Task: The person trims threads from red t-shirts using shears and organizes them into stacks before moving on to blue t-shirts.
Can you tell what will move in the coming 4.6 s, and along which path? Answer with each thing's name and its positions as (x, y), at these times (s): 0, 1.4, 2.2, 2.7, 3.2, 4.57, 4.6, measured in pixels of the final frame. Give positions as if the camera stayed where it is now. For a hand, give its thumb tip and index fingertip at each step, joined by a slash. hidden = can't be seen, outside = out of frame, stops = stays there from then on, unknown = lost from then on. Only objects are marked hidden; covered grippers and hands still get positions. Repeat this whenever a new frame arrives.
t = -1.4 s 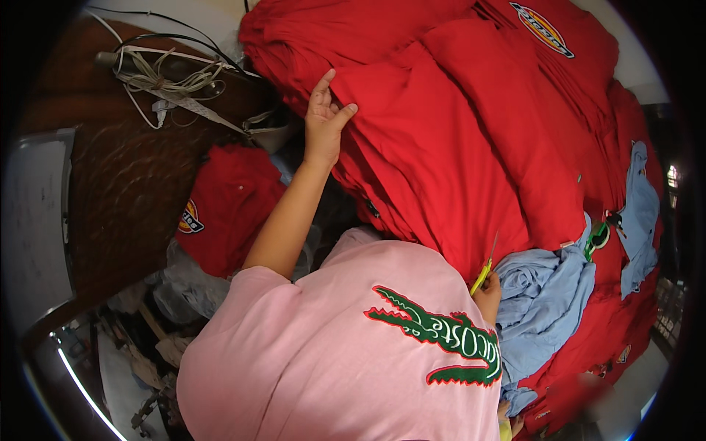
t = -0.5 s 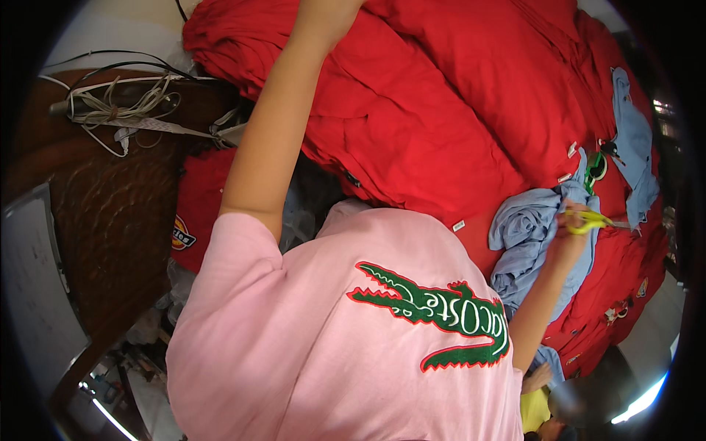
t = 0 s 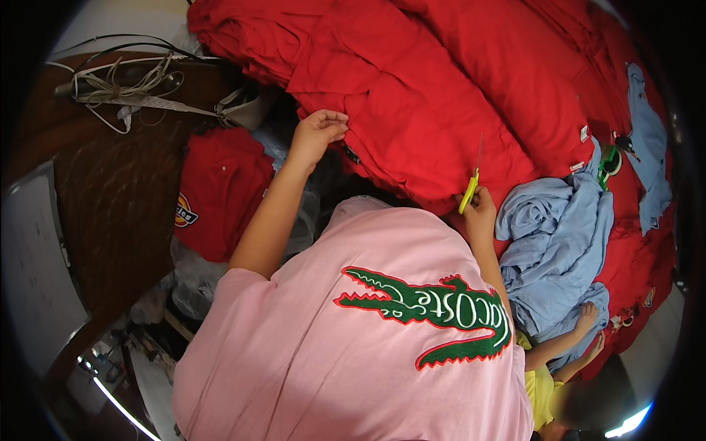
yellow-handled scissors: (473, 182) (429, 151) (430, 140) (432, 139) (426, 133) (424, 121) (423, 121)
stack of red t-shirts: (425, 105) (440, 96) (439, 88) (435, 86) (431, 82) (423, 79) (422, 78)
left hand: (343, 121)/(344, 115) (404, 132)/(393, 83) (404, 119)/(390, 70) (398, 111)/(380, 66) (398, 118)/(375, 67) (381, 108)/(348, 62) (382, 108)/(349, 62)
right hand: (456, 198)/(465, 196) (431, 181)/(449, 175) (431, 171)/(451, 166) (434, 166)/(450, 165) (429, 161)/(445, 157) (425, 151)/(439, 146) (424, 151)/(438, 145)

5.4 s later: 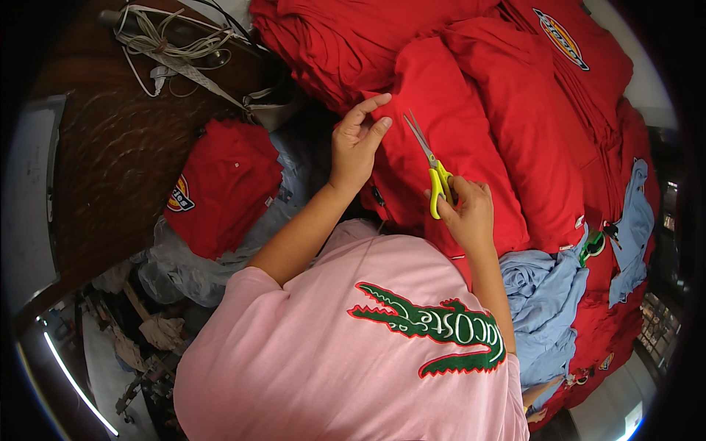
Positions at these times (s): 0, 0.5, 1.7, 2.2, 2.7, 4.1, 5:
yellow-handled scissors: (435, 168) (435, 163) (468, 266) (473, 265) (546, 284) (512, 287) (511, 290)
stack of red t-shirts: (463, 138) (462, 139) (460, 175) (463, 177) (469, 190) (474, 151) (485, 184)
left hand: (397, 133)/(372, 84) (405, 138)/(374, 77) (333, 78)/(333, 67) (336, 81)/(335, 68) (355, 17)/(351, 8) (381, 120)/(383, 122) (397, 70)/(417, 76)
right hand: (432, 194)/(450, 196) (427, 194)/(448, 189) (426, 266)/(449, 252) (439, 264)/(452, 254) (519, 276)/(528, 266) (504, 289)/(510, 293) (523, 245)/(520, 232)

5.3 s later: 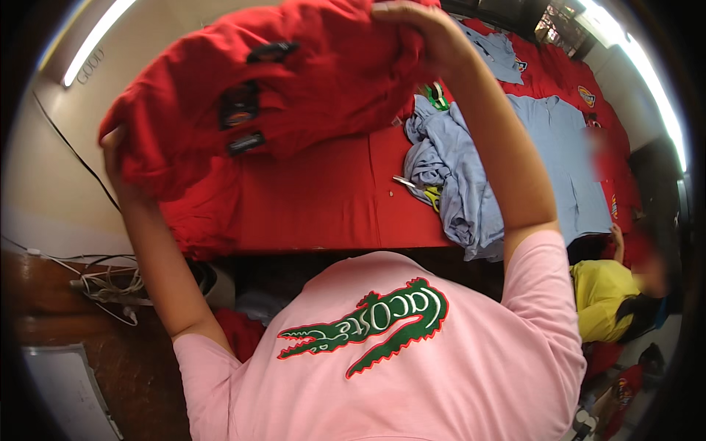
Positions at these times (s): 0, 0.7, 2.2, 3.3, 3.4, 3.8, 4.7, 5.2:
yellow-handled scissors: (426, 193) (426, 193) (426, 193) (426, 193) (422, 197) (430, 190) (421, 58) (419, 62)
stack of red t-shirts: (276, 88) (264, 171) (323, 158) stops
light blue t-shirt with hang tag: hidden hidden (473, 161) (348, 180) (346, 185) (260, 112) (292, 166) (292, 166)
pile of light blue t-shirts: (455, 182) (455, 182) (457, 167) (467, 171) stops
left hand: (104, 143)/(119, 118) (57, 169)/(84, 136) (230, 197)/(222, 193) (295, 181)/(309, 182) (314, 187)/(311, 185) (193, 140)/(213, 119) (336, 191)/(327, 169) (362, 193)/(372, 189)
right hand: (368, 23)/(358, 26) (436, 18)/(411, 5) (468, 187)/(500, 168) (418, 200)/(414, 188) (425, 204)/(423, 190) (429, 189)/(428, 185) (424, 50)/(426, 43) (411, 204)/(412, 173)

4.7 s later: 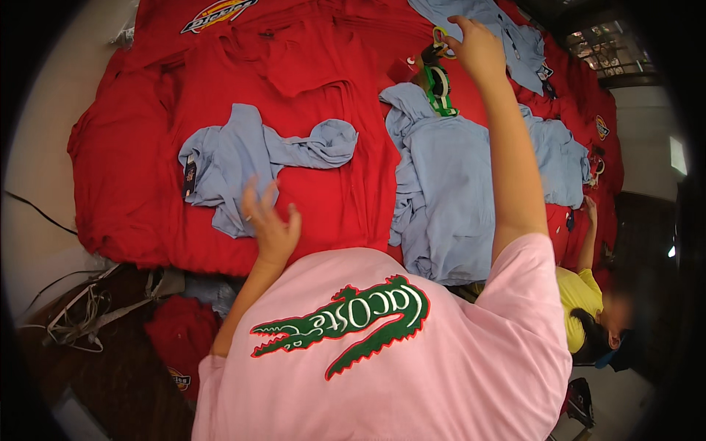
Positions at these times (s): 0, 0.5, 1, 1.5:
pile of light blue t-shirts: (443, 193) (452, 196) (454, 190) (455, 182)
left hand: (292, 208)/(282, 185) (324, 208)/(337, 205) (325, 216)/(334, 206) (385, 279)/(394, 272)
right hand: (452, 34)/(457, 25) (381, 221)/(389, 188) (458, 128)/(459, 131) (378, 103)/(395, 85)

